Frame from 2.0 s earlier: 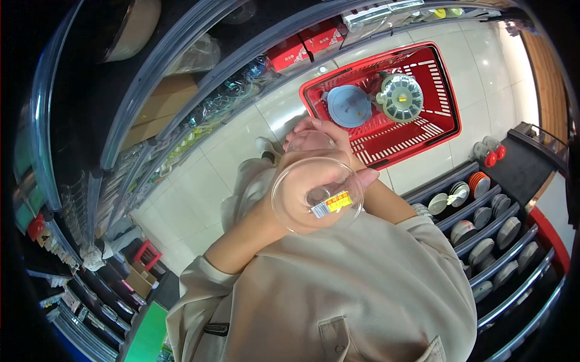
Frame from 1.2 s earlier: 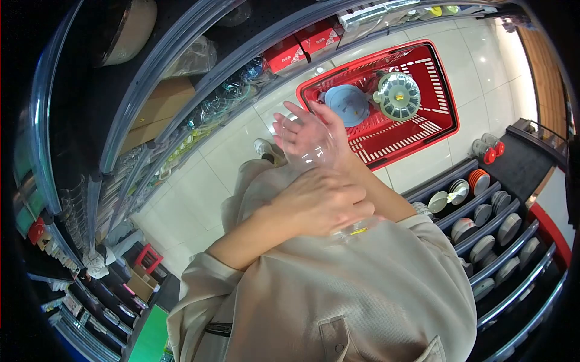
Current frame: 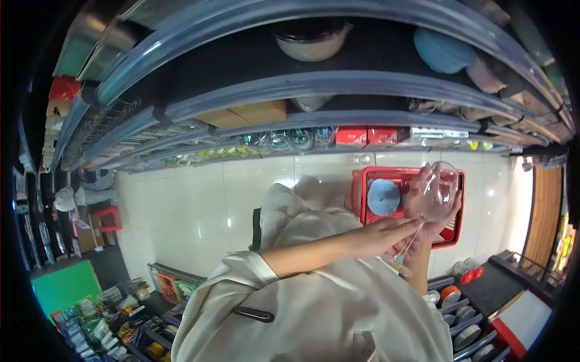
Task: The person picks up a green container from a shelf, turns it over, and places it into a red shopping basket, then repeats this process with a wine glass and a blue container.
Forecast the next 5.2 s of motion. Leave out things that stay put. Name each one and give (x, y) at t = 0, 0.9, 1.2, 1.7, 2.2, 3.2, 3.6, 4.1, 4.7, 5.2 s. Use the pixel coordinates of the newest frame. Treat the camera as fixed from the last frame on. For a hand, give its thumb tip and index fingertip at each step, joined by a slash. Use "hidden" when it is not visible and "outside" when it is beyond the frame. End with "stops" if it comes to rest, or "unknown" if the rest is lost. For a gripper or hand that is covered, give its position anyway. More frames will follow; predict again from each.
clear wine glass: (431, 205) (253, 182) (214, 159) (186, 168) (180, 165) (154, 143) (142, 155) (130, 134) (123, 119) (123, 110)
left hand: (417, 224)/(415, 243) (252, 222)/(270, 233) (216, 198)/(233, 203) (202, 196)/(212, 198) (190, 194)/(197, 188) (165, 183)/(172, 176) (148, 171)/(144, 160) (137, 161)/(138, 153) (132, 149)/(138, 143) (129, 136)/(136, 128)
right hand: (460, 196)/(441, 167) (256, 154)/(254, 112) (197, 147)/(224, 109) (177, 189)/(182, 137) (184, 191)/(185, 187) (152, 165)/(157, 168) (146, 176)/(143, 165) (192, 201)/(192, 193) (192, 209)/(191, 201) (192, 210)/(191, 204)

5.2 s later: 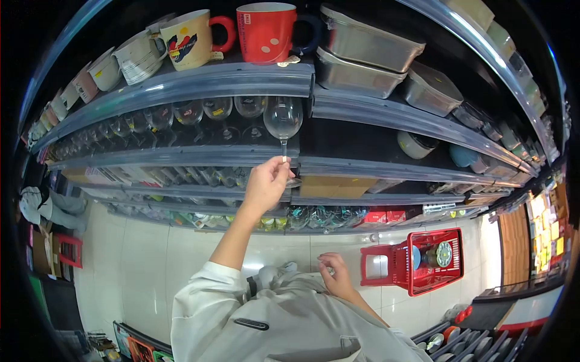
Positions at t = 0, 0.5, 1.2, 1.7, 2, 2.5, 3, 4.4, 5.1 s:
clear wine glass: (284, 131) (284, 125) (286, 114) (285, 111) (285, 109) (283, 112) (283, 111) (284, 112) (286, 122)
left hand: (286, 165)/(289, 161) (288, 155)/(290, 154) (289, 142)/(291, 138) (288, 132)/(290, 129) (287, 130)/(287, 125) (286, 129)/(286, 124) (288, 128)/(285, 124) (287, 132)/(288, 125) (294, 152)/(293, 144)

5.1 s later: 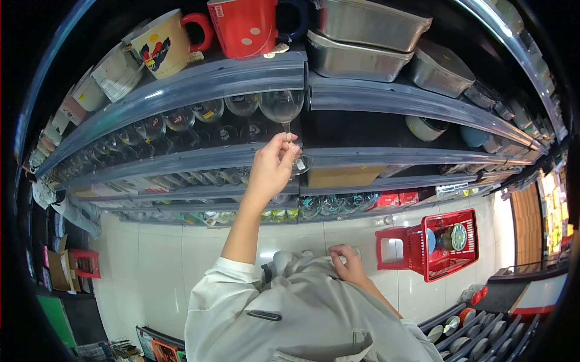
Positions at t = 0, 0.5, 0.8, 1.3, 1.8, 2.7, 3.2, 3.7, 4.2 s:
clear wine glass: (284, 117) (279, 108) (278, 105) (278, 102) (278, 101) (279, 99) (280, 103) (279, 107) (282, 108)
left hand: (295, 148)/(294, 139) (286, 131)/(285, 124) (285, 127)/(284, 120) (282, 123)/(283, 115) (284, 118)/(283, 110) (285, 115)/(284, 107) (285, 120)/(282, 115) (285, 124)/(282, 117) (292, 142)/(282, 133)

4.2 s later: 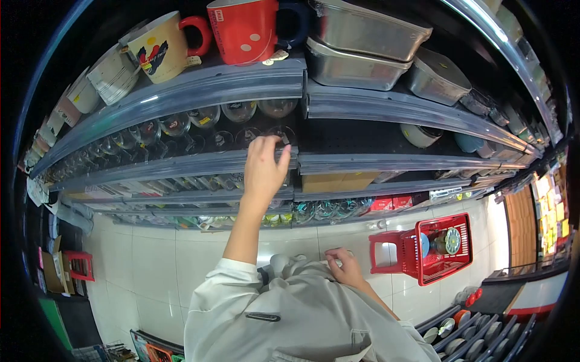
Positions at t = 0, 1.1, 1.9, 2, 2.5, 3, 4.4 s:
left hand: (288, 149)/(278, 140) (300, 162)/(288, 143) (299, 162)/(290, 144) (300, 162)/(290, 143) (299, 161)/(291, 142) (299, 161)/(291, 141) (301, 161)/(286, 142)
right hand: (329, 259)/(328, 254) (324, 272)/(322, 266) (322, 271)/(320, 266) (323, 270)/(321, 266) (325, 271)/(323, 266) (324, 274)/(323, 268) (353, 276)/(351, 271)

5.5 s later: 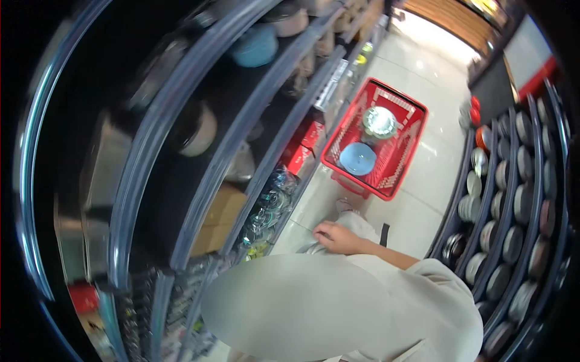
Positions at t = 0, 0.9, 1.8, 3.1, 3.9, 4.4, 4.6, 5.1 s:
green round lidded container: (379, 124) (379, 124) (379, 122) (252, 244) (225, 279) (200, 281) (190, 277) (158, 247)
left hand: (291, 266)/(286, 259) (296, 245)/(295, 246) (315, 277)/(315, 277) (243, 263)/(225, 252) (237, 298)/(222, 281) (217, 304)/(202, 294) (205, 303)/(191, 293) (192, 299)/(179, 292)
right hand: (319, 238)/(316, 234) (359, 132)/(361, 140) (368, 130)/(361, 135) (275, 268)/(265, 252) (233, 281)/(226, 240) (228, 300)/(201, 273) (218, 295)/(190, 271) (171, 264)/(156, 229)

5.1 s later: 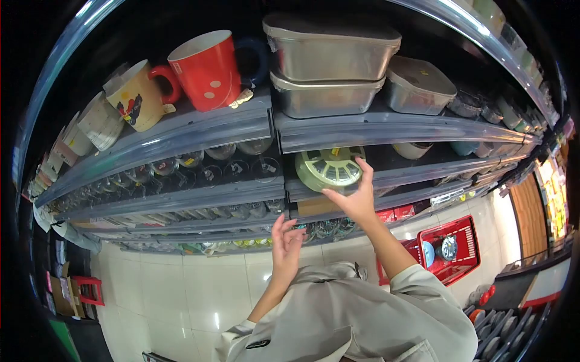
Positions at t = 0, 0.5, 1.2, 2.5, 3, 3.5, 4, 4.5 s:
green round lidded container: (330, 167) (313, 162) (326, 156) (326, 156) (329, 154) (337, 150) (380, 146) (377, 153)
left hand: (299, 236)/(282, 215) (275, 251)/(266, 238) (383, 206)/(386, 193) (373, 190)/(372, 168) (344, 168)/(333, 140) (350, 166)/(343, 143) (394, 161)/(389, 140) (402, 145)/(386, 118)
right hand: (326, 191)/(358, 159) (314, 175)/(339, 146) (384, 255)/(394, 236) (417, 267)/(428, 260) (419, 267)/(428, 262) stops

